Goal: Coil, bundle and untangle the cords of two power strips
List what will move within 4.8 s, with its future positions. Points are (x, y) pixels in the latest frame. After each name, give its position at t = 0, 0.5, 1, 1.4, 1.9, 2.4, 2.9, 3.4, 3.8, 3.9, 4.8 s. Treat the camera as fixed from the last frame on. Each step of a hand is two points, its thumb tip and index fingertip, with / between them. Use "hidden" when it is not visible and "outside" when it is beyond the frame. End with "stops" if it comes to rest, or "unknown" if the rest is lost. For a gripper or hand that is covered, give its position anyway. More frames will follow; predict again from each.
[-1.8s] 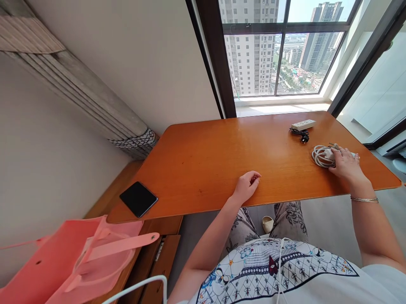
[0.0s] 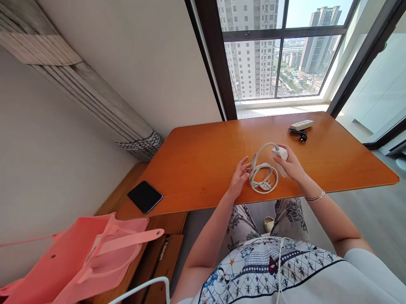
white power strip with white cord: (280, 155) (299, 155) (315, 150) (341, 145) (330, 153) stops
left hand: (249, 172)/(250, 159) (256, 169)/(252, 158) (241, 160)/(241, 159) (212, 160)/(209, 158) (228, 166)/(222, 153) (234, 160)/(238, 157) (248, 163)/(248, 157) (247, 159)/(244, 159) (217, 148)/(215, 151) (216, 149)/(214, 150) (256, 157)/(256, 138)
right hand: (271, 156)/(274, 147) (302, 142)/(299, 138) (331, 135)/(322, 138) (329, 144)/(341, 137) (325, 154)/(328, 144) (323, 155)/(326, 144) (257, 165)/(256, 156) (266, 153)/(265, 154) (267, 154)/(265, 152) (267, 154)/(265, 154) (254, 151)/(247, 150)

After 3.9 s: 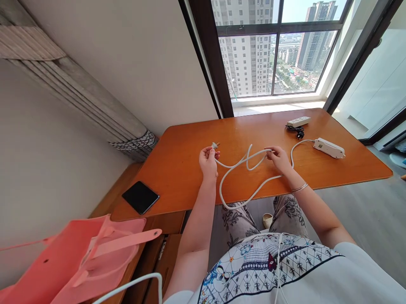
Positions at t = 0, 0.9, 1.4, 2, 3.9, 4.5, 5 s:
white power strip with white cord: (329, 149) (329, 149) (331, 149) (329, 148) (336, 147) (347, 148) (346, 147)
left hand: (212, 147)/(210, 148) (254, 154)/(254, 135) (239, 166)/(242, 165) (194, 160)/(191, 157) unknown
right hand: (264, 151)/(263, 151) (251, 148)/(245, 148) (309, 123)/(303, 127) (359, 139)/(360, 139) (299, 150)/(293, 141) (314, 150)/(311, 152) (298, 136)/(298, 129)

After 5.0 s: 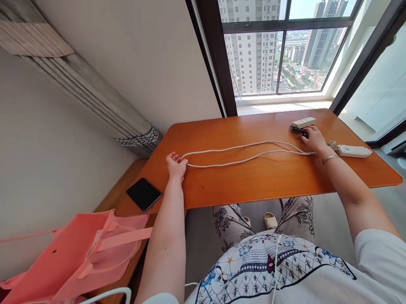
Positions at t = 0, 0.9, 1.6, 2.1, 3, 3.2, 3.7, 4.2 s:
cream power strip with black cord: (304, 123) (267, 137) (258, 148) (259, 149) (266, 133) (284, 130) (292, 138) (273, 150)
left hand: (187, 160)/(176, 154) (261, 154)/(257, 141) (253, 155)/(253, 155) (226, 138)/(232, 146) (165, 142)/(178, 150) (173, 146)/(182, 152) (222, 153)/(224, 153) (257, 161)/(256, 154)
right hand: (302, 137)/(303, 130) (279, 146)/(279, 137) (273, 163)/(268, 162) (270, 166)/(269, 163) (273, 137)/(267, 129) (289, 134)/(285, 125) (296, 143)/(295, 130) (276, 155)/(274, 143)

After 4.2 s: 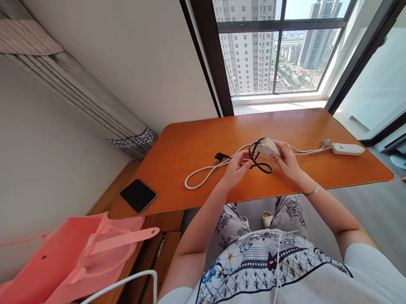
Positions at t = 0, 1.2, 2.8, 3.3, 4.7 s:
cream power strip with black cord: (268, 149) (242, 157) (367, 139) (350, 144) (359, 149)
left hand: (253, 160)/(253, 153) (220, 142)/(225, 142) (192, 153)/(186, 162) (212, 165)/(205, 164) (194, 150)/(199, 151)
right hand: (272, 154)/(270, 141) (270, 170)/(268, 177) (362, 146)/(373, 136) (351, 150)/(355, 138) (272, 147)/(279, 146)

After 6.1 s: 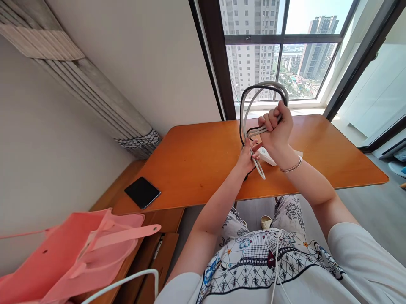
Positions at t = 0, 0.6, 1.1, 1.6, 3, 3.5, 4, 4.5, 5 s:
white power strip with white cord: (266, 156) (255, 154) (255, 155) (254, 155) (258, 159) (254, 157) stops
cream power strip with black cord: (297, 155) (263, 148) (262, 147) (262, 148) (263, 149) (257, 149) (255, 148) (261, 150) (261, 150)
left hand: (251, 134)/(259, 141) (245, 136)/(244, 140) (243, 141)/(239, 145) (238, 143)/(238, 147) (243, 170)/(248, 165) (240, 167)/(242, 162) (239, 167)/(237, 163) (240, 163)/(239, 158) (237, 162)/(237, 158)
right hand: (278, 95)/(273, 116) (274, 162)/(278, 176) (265, 172)/(266, 176) (264, 170)/(270, 158) (261, 158)/(263, 156) (255, 165)/(254, 142) (253, 163)/(254, 145) (241, 190)/(240, 172) (245, 188)/(244, 184)

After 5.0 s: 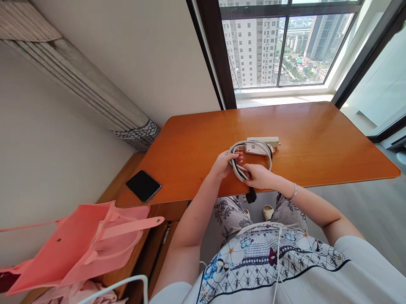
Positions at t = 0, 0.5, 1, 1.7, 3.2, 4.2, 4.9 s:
white power strip with white cord: (256, 149) (254, 151) (254, 150) (252, 148) (256, 161) (248, 156) (251, 150)
cream power strip with black cord: (263, 142) (263, 142) (263, 142) (263, 142) (273, 147) (264, 156) (257, 161)
left hand: (238, 154)/(238, 150) (234, 145)/(237, 152) (237, 164)/(224, 147) (231, 153)/(229, 142) (226, 143)/(240, 136) (224, 125)/(212, 117) (243, 155)/(250, 156)
right hand: (246, 181)/(245, 178) (249, 185)/(246, 181) (243, 182)/(241, 176) (248, 182)/(240, 174) (245, 165)/(237, 139) (239, 144)/(244, 133) (257, 124)/(254, 123)

